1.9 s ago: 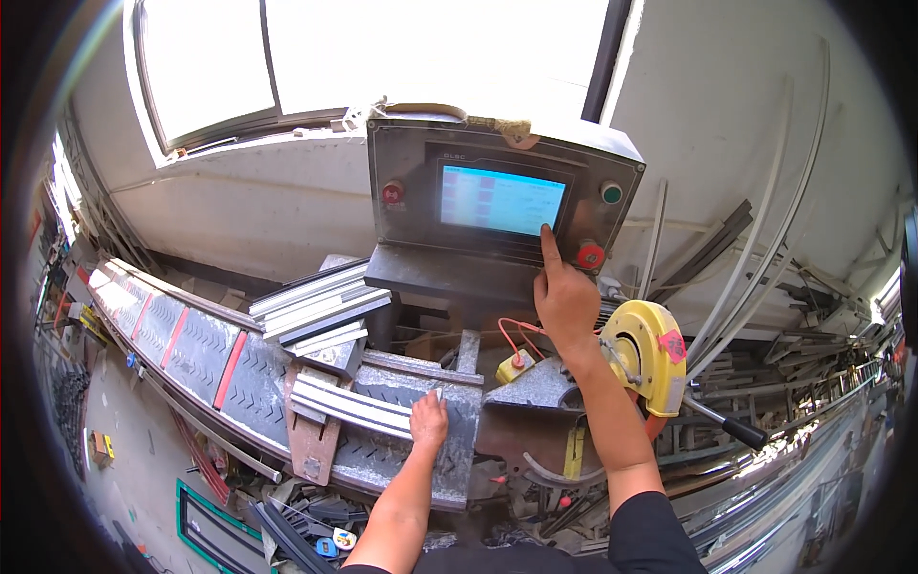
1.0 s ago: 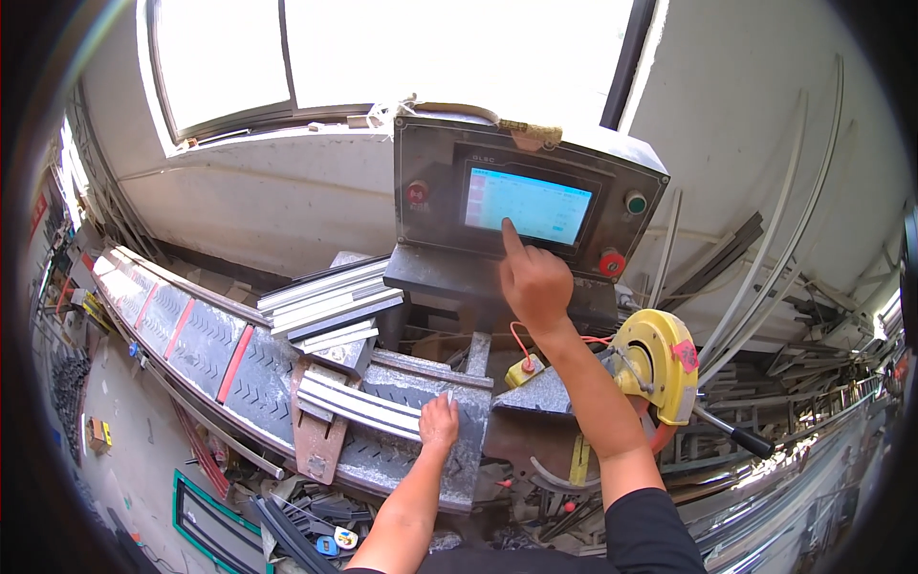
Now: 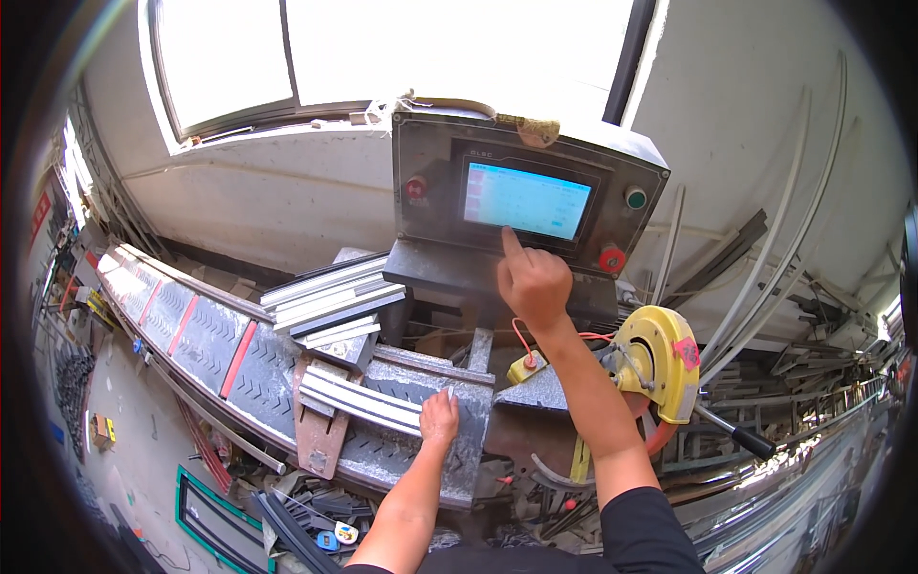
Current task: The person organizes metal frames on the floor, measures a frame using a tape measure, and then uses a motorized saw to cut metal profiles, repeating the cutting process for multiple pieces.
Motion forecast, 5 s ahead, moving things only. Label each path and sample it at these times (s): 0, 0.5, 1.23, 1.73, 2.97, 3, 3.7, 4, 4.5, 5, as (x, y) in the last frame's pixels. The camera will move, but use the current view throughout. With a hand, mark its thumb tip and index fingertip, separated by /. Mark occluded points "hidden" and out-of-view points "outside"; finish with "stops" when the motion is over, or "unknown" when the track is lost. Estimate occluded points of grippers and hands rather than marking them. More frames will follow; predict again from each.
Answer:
left hand: (455, 399)/(445, 393) (455, 400)/(445, 393) (454, 400)/(444, 393) (443, 394)/(434, 394) (438, 539)/(436, 531) (439, 539)/(438, 531) (493, 528)/(498, 524) (546, 524)/(552, 519) (613, 457)/(620, 441) (617, 465)/(620, 445)
right hand: (511, 256)/(509, 228) (521, 256)/(517, 226) (554, 262)/(550, 237) (478, 479)/(476, 471) (629, 426)/(622, 426) (631, 429)/(625, 428) outside outside outside outside

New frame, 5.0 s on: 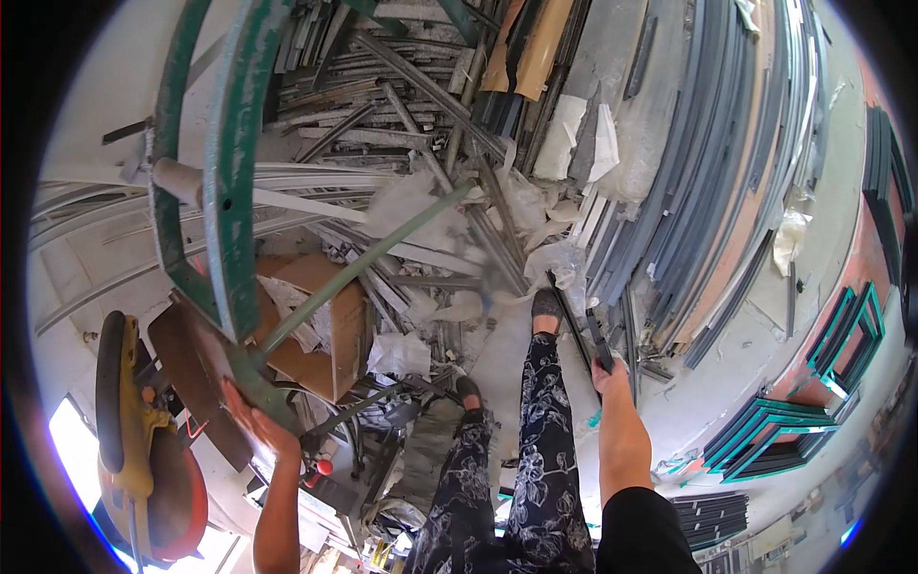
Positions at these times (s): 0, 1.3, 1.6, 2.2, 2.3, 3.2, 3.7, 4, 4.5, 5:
short dark metal profile offcut: (600, 342) hidden hidden (620, 334) stops
long dark gray metal profile: hidden hidden hidden (518, 52) (521, 47) (562, 71) (559, 61) (615, 74) (628, 29) (520, 20)
left hand: (254, 411)/(231, 384) (249, 429)/(224, 407) (244, 424)/(223, 402) (244, 418)/(224, 398) (245, 421)/(224, 400) (245, 424)/(223, 403) (261, 417)/(238, 392) (268, 402)/(247, 379) (479, 478)/(451, 424) (386, 523)/(370, 501)
right hand: (615, 357)/(606, 354) (521, 132)/(532, 130) (486, 123)/(497, 105) (500, 115)/(495, 105) (503, 113)/(499, 108) (537, 119)/(557, 123) (506, 222)/(512, 209) (450, 462)/(449, 435) (410, 521)/(410, 498) (438, 410)/(444, 416)

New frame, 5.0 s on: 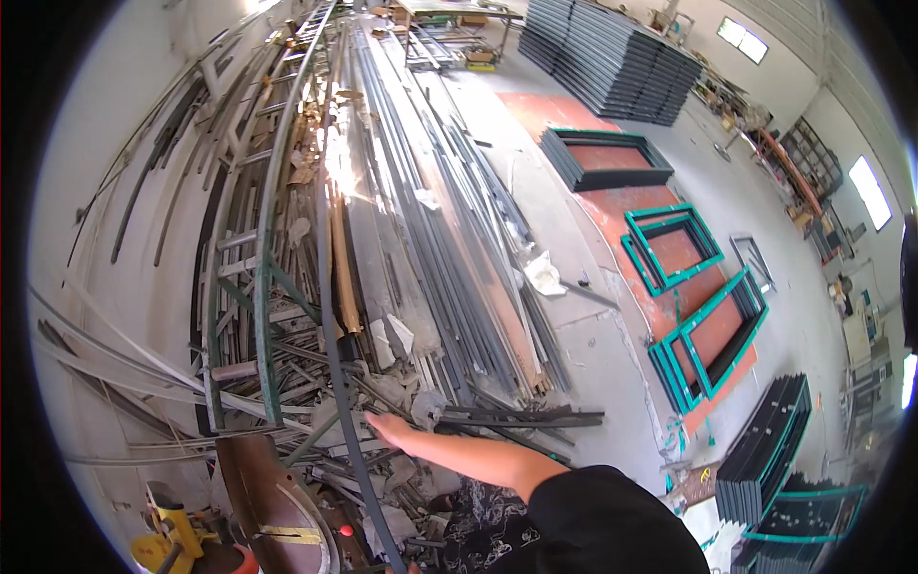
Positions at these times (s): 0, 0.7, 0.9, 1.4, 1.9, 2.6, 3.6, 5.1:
long dark gray metal profile: (326, 294) (334, 340) (333, 333) (327, 304) (333, 286) (308, 260) (284, 241) (255, 371)
left hand: (418, 568)/(401, 568) outside outside outside outside outside (376, 518)/(364, 525) (317, 530)/(304, 534)
right hand: (366, 416)/(378, 434) (375, 509)/(382, 519) (398, 558)/(411, 564) (356, 410)/(365, 434) (363, 401)/(373, 407) (333, 367)/(342, 371) (319, 438)/(334, 441) (281, 398)/(289, 400)

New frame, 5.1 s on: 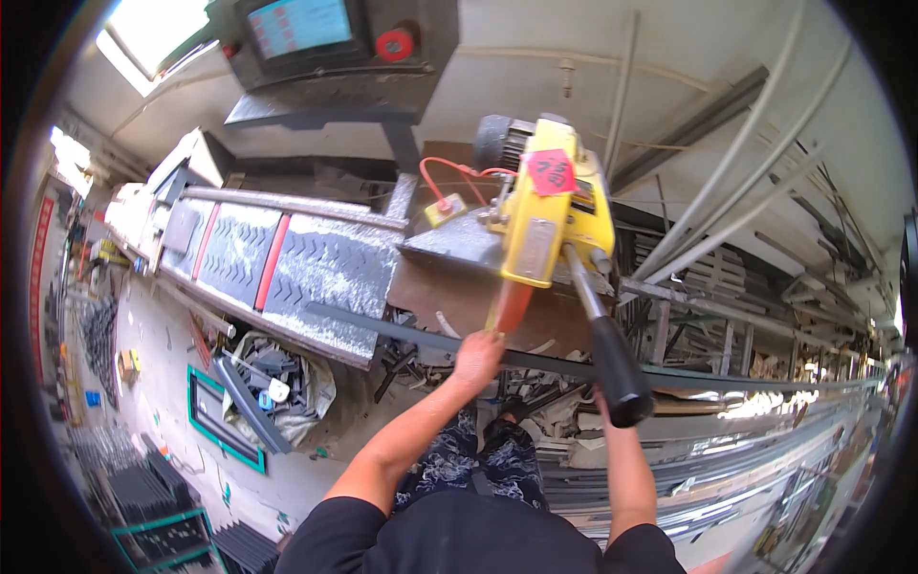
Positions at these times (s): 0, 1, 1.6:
long dark gray metal profile: (660, 380) (660, 370) (690, 365)
left hand: (499, 365)/(500, 348) (411, 329)/(404, 324) (441, 307)/(432, 302)
right hand: (618, 363)/(611, 366) (578, 360)/(579, 354) (610, 349)/(610, 346)

